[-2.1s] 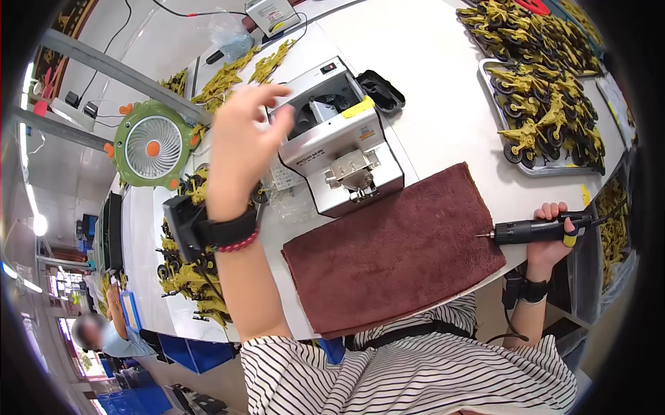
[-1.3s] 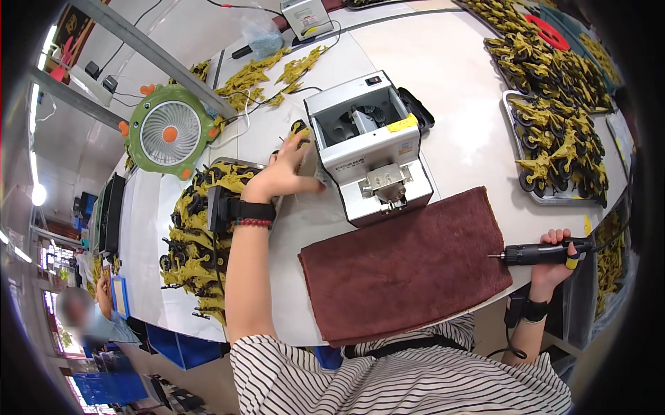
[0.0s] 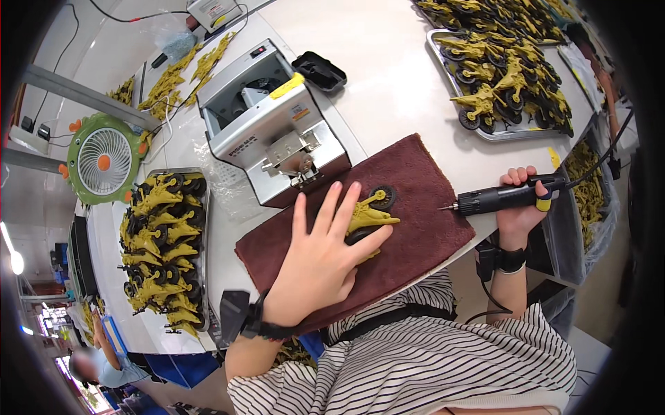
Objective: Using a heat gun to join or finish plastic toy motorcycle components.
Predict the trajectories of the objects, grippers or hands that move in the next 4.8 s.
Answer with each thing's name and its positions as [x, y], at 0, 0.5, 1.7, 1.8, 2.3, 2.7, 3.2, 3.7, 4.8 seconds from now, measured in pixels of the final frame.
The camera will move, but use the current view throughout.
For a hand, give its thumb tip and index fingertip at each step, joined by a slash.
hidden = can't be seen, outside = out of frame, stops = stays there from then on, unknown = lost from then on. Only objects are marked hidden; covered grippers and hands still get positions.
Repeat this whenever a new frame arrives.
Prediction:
yellow toy motorcycle: [364, 215] [356, 220] [356, 220] [356, 220] [345, 213] [304, 218] [296, 220] [298, 224] [291, 229]
yellow toy motorcycle: [234, 216] [335, 262] [343, 278] [331, 280] stops
left hand: [356, 264]/[375, 232] [335, 279]/[330, 258] [347, 303]/[339, 309] [335, 290]/[329, 293] [335, 248]/[337, 221] [338, 258]/[315, 212] [323, 245]/[315, 211] [306, 245]/[290, 219] [144, 302]/[138, 318]
right hand: [539, 185]/[531, 171] [540, 185]/[532, 170] [544, 183]/[530, 146] stops

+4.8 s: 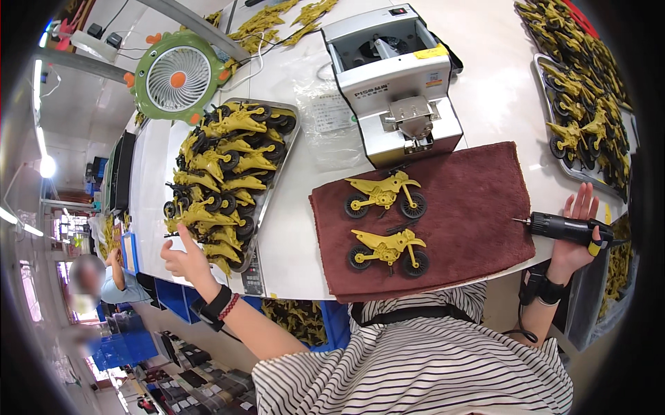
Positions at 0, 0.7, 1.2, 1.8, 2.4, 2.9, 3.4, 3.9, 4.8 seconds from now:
yellow toy motorcycle: hidden hidden hidden [270, 239] [476, 162] [481, 165] [471, 171] [470, 177] [470, 177]
yellow toy motorcycle: hidden [218, 251] [202, 265] [268, 260] [483, 200] [474, 237] stops
left hand: [182, 225]/[168, 241] [225, 232]/[205, 246] [204, 259]/[187, 261] [289, 272]/[236, 235] [470, 205]/[489, 189] [468, 183]/[480, 152] [447, 183]/[468, 169] [461, 229]/[469, 202] [533, 328]/[546, 316]

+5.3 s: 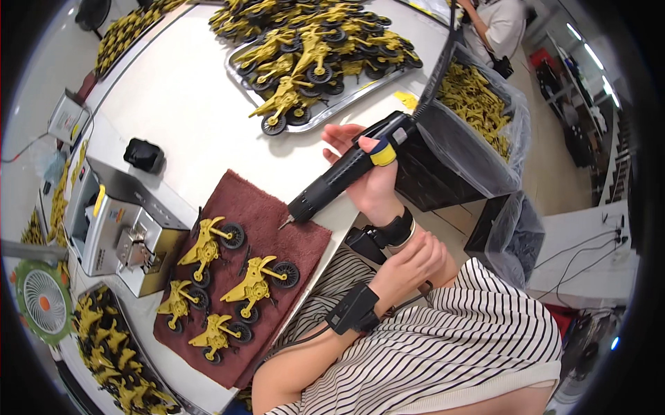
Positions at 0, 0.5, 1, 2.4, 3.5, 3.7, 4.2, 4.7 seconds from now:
black electric screwdriver: [348, 169] [341, 165] [209, 182] [227, 262] [198, 132] [221, 130] [199, 230] [281, 169]
left hand: [426, 265]/[442, 242] [414, 265]/[430, 243] [363, 274]/[318, 243] [359, 327]/[318, 243] [342, 290]/[273, 220] [338, 296]/[274, 221] [330, 268]/[296, 237] [363, 266]/[327, 215]
right hand: [363, 140]/[347, 126] [336, 139]/[326, 129] [239, 224]/[209, 180] [210, 331]/[202, 323] [136, 202]/[126, 145] [129, 195]/[138, 127] [183, 221]/[169, 169] [223, 181]/[235, 112]

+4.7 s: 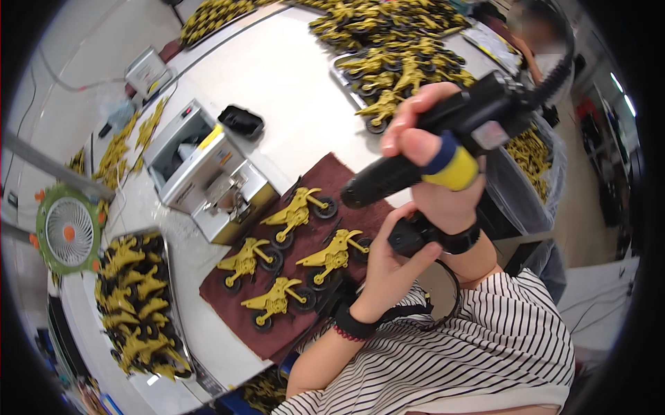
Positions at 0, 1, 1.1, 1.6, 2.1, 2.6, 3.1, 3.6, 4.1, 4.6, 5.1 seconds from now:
black electric screwdriver: [442, 140] [242, 131] [201, 158] [164, 189] [311, 168] [318, 166] [331, 141] [182, 174] [250, 184] [279, 153] [239, 166]
yellow toy motorcycle: [297, 213] [292, 216] [287, 218] [284, 217] [283, 220] [279, 219] [279, 221] [275, 223] [271, 227] [268, 227] [263, 229]
left hand: [438, 247]/[417, 202] [305, 232]/[287, 209] [300, 231]/[287, 212] [304, 232]/[290, 222] [304, 233]/[291, 218] stops
right hand: [403, 138]/[416, 100] [180, 60]/[201, 27] [146, 109]/[160, 72] [146, 195]/[142, 160] [303, 160]/[308, 122] [305, 176]/[310, 141] [340, 99]/[332, 57] [140, 154]/[146, 115] [238, 176]/[232, 128] [266, 157]/[263, 124] [224, 144]/[210, 107]

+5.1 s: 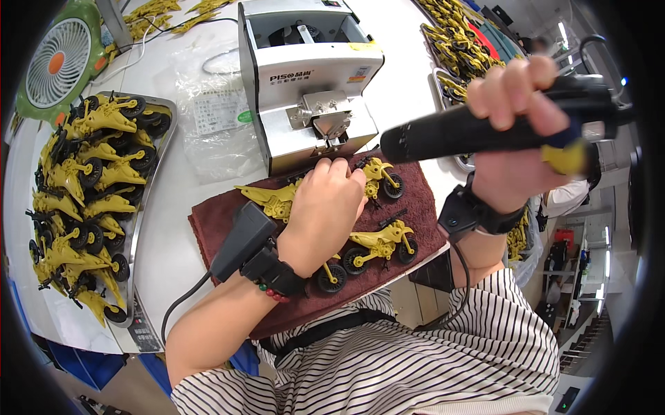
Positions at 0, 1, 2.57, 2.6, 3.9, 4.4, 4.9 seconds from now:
black electric screwdriver: [499, 122] [477, 160] [509, 198] [508, 198] [457, 174] [451, 83] [432, 131]
left hand: [359, 201]/[356, 179] [355, 201]/[354, 179] [355, 202]/[351, 178] [354, 202]/[350, 177] [401, 261]/[390, 203] [405, 257]/[391, 208] [405, 252]/[392, 200]
right hand: [536, 112]/[531, 76] [473, 163]/[489, 131] [536, 215]/[547, 175] [538, 213]/[550, 175] [441, 195]/[467, 150] [466, 55]/[457, 18] [398, 138]/[420, 100]

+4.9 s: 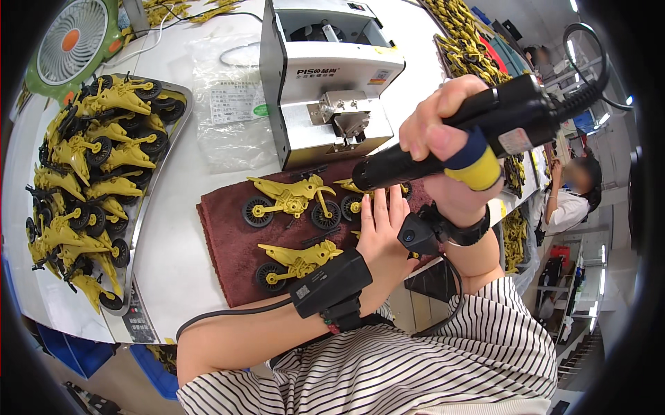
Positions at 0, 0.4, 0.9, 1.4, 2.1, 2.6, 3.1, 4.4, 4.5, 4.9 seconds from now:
black electric screwdriver: [457, 135] [450, 134] [465, 137] [415, 141] [502, 148] [502, 148] [417, 137] [503, 168] stops
left hand: [413, 255]/[405, 202] [415, 254]/[412, 206] [410, 256]/[402, 201] [415, 248]/[415, 197] [469, 239]/[474, 191] [419, 239]/[424, 212] [365, 238]/[367, 224] [505, 281]/[495, 284] [503, 272]/[496, 280] [505, 295]/[492, 270]
right hand: [430, 136]/[451, 105] [408, 138]/[431, 106] [465, 106]/[458, 99] [426, 118]/[436, 116] [576, 182]/[575, 204] [466, 140]/[461, 133] [409, 115]/[432, 116] outside/[459, 383] [438, 396]/[446, 365] [409, 340]/[407, 328]

